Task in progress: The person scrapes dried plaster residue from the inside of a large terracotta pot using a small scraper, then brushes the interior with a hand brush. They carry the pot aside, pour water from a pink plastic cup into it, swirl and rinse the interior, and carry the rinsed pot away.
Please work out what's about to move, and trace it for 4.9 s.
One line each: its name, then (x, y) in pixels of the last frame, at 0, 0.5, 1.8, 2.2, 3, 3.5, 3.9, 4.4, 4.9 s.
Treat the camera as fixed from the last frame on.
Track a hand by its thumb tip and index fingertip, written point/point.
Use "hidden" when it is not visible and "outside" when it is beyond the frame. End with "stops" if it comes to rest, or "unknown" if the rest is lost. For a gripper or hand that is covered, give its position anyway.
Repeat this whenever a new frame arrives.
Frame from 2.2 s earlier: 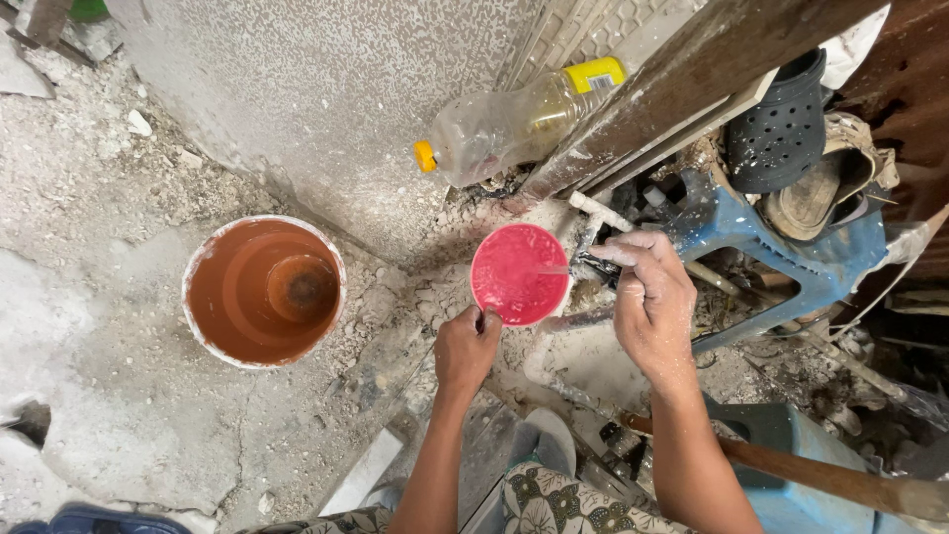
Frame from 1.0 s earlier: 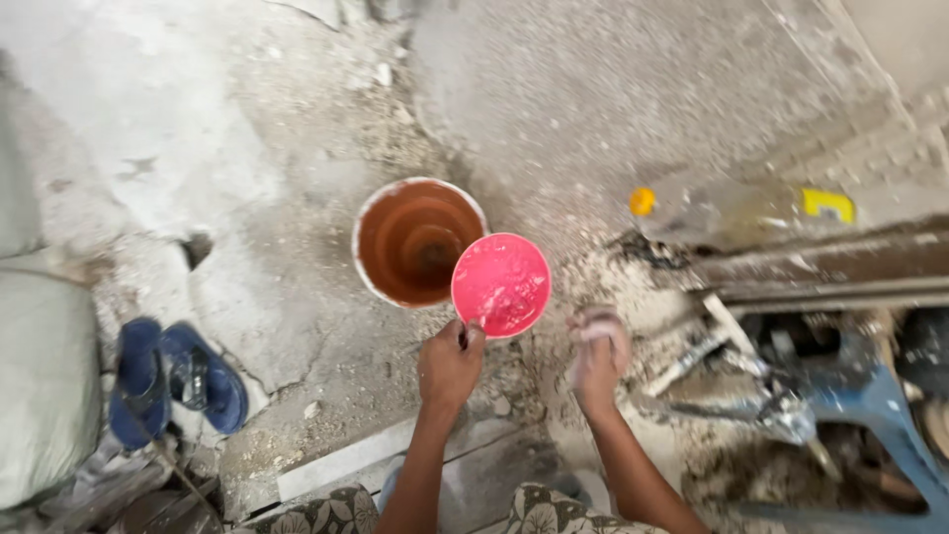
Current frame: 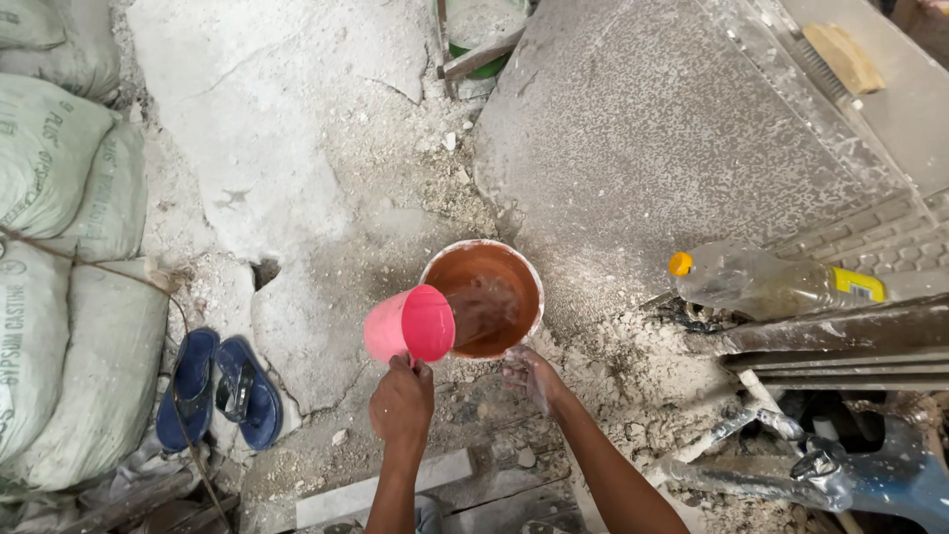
pink plastic cup with handle: (411, 325) (432, 307) (691, 400) (683, 396) (690, 405) (688, 405) (686, 403) stops
small black tap handle: (813, 464) (813, 464) (797, 428) (802, 432) (810, 439) (810, 439) (806, 438) (808, 437) (813, 434)
left hand: (420, 363)/(407, 366) (447, 357)/(436, 351) (650, 435)/(637, 432) (648, 430)/(633, 428) (652, 429)/(636, 436) (648, 425)/(629, 433) stops
right hand: (515, 342)/(504, 338) (545, 371)/(552, 358) (809, 427)/(804, 413) (823, 437)/(817, 413) (835, 457)/(814, 422) (835, 462)/(819, 425) (831, 465)/(811, 426) stops

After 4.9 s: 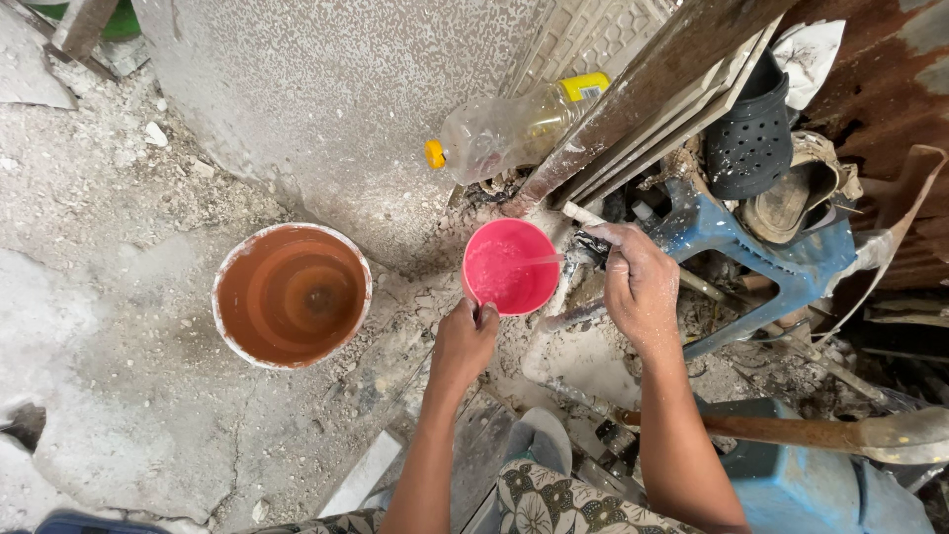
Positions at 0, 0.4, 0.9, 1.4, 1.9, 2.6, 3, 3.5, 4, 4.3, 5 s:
pink plastic cup with handle: (510, 267) (511, 267) (508, 268) (509, 270) (507, 269) (512, 267) (413, 263) (198, 311) (239, 282) outside outside
left hand: (490, 308)/(485, 323) (490, 306)/(484, 322) (489, 307)/(483, 323) (490, 308)/(482, 324) (488, 307)/(482, 324) (493, 304)/(483, 319) (408, 318)/(400, 326) (260, 350)/(240, 358) (299, 333)/(271, 314) (328, 109)/(318, 54) (264, 191)/(236, 161)
right hand: (621, 252)/(595, 228) (621, 248)/(595, 228) (624, 250)/(595, 231) (626, 256)/(594, 235) (628, 262)/(592, 242) (629, 262)/(612, 282) (526, 332)/(521, 347) (427, 330)/(415, 330) (498, 310)/(488, 304) (524, 337)/(510, 325) (417, 295)/(409, 296)

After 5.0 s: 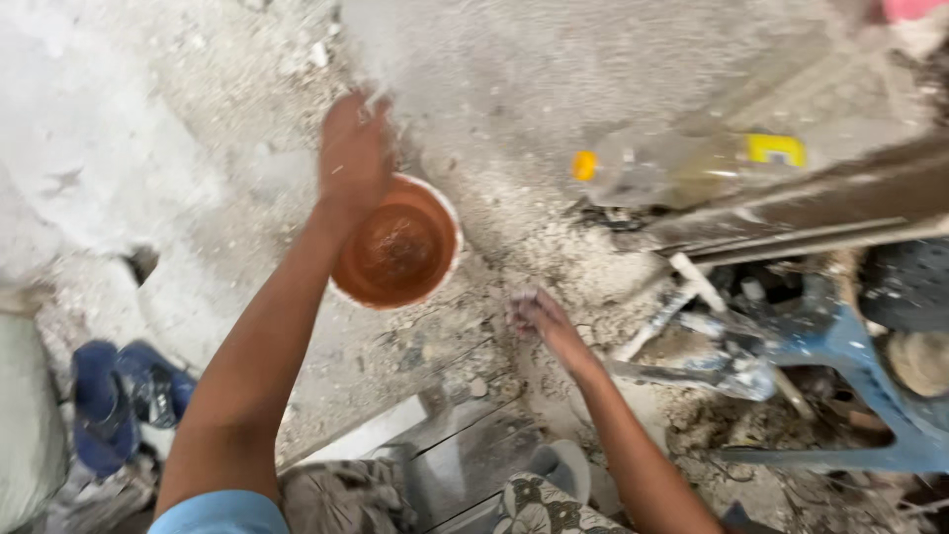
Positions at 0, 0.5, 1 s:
terracotta pot with white rim: (393, 242) (374, 269) hidden
left hand: (415, 147)/(403, 111) (324, 278)/(314, 292) unknown
right hand: (509, 293)/(499, 290) (439, 251)/(464, 264) unknown

